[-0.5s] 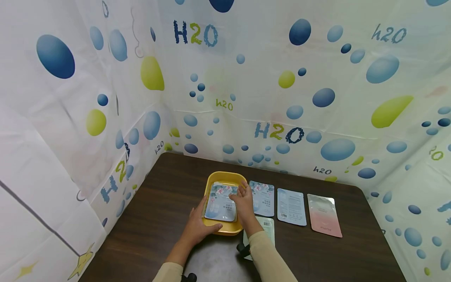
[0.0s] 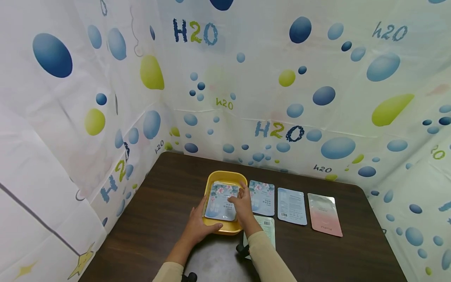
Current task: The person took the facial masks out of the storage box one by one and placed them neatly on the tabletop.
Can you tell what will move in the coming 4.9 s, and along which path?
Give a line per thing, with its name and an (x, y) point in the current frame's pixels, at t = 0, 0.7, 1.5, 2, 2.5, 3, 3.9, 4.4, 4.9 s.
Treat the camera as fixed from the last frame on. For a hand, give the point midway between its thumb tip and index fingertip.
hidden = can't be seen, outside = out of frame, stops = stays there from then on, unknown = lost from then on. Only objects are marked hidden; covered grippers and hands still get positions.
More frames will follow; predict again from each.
blue floral facial mask packet: (221, 201) (220, 203) (220, 202) (219, 202) (222, 199) (227, 194) (241, 185) (258, 183) (274, 188)
right hand: (229, 190) (226, 191) (222, 192) (221, 190) (223, 188) (231, 183) (248, 175) (266, 172) (280, 176)

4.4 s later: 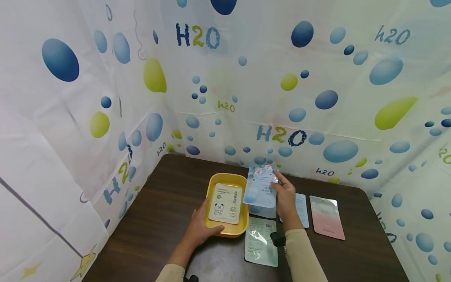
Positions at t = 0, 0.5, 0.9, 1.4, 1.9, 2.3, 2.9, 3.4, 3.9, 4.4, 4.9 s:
blue floral facial mask packet: (261, 186) (276, 191) (283, 204) (290, 217) (295, 228) (295, 232) (297, 253) stops
right hand: (268, 176) (283, 179) (288, 190) (294, 203) (300, 213) (301, 217) (302, 236) (304, 235) (306, 234) (312, 228) (315, 224)

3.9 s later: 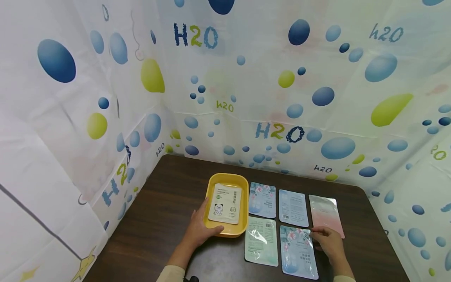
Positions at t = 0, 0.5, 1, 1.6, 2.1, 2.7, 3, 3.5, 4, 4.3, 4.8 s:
right hand: (306, 232) (312, 226) (315, 222) (316, 212) (311, 200) (301, 187) (296, 183) (283, 177) (267, 175) (258, 176) (245, 180)

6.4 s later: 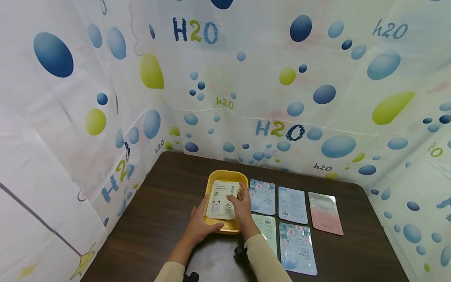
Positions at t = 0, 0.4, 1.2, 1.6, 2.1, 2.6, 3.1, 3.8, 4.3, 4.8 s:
white panda facial mask packet: (223, 200) (222, 201) (222, 204) (224, 201) (230, 195) (241, 189) (254, 186) (276, 188) (293, 196) (314, 211)
right hand: (229, 189) (226, 189) (223, 191) (226, 188) (235, 182) (248, 176) (261, 173) (284, 175) (300, 181) (321, 197)

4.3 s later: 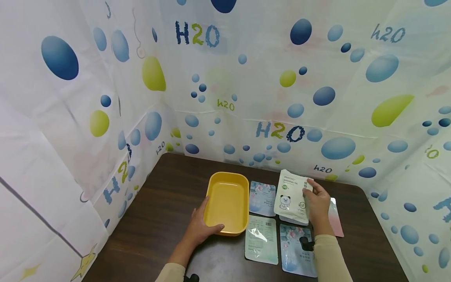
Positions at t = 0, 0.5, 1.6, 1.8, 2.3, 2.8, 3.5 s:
white panda facial mask packet: (293, 197) (314, 212) (336, 256) (333, 258) (332, 262) stops
left hand: (210, 210) (210, 210) (210, 210) (210, 210) (210, 210) (211, 210) (206, 196)
right hand: (300, 183) (321, 198) (339, 237) (336, 240) (336, 245) (339, 243) (344, 214)

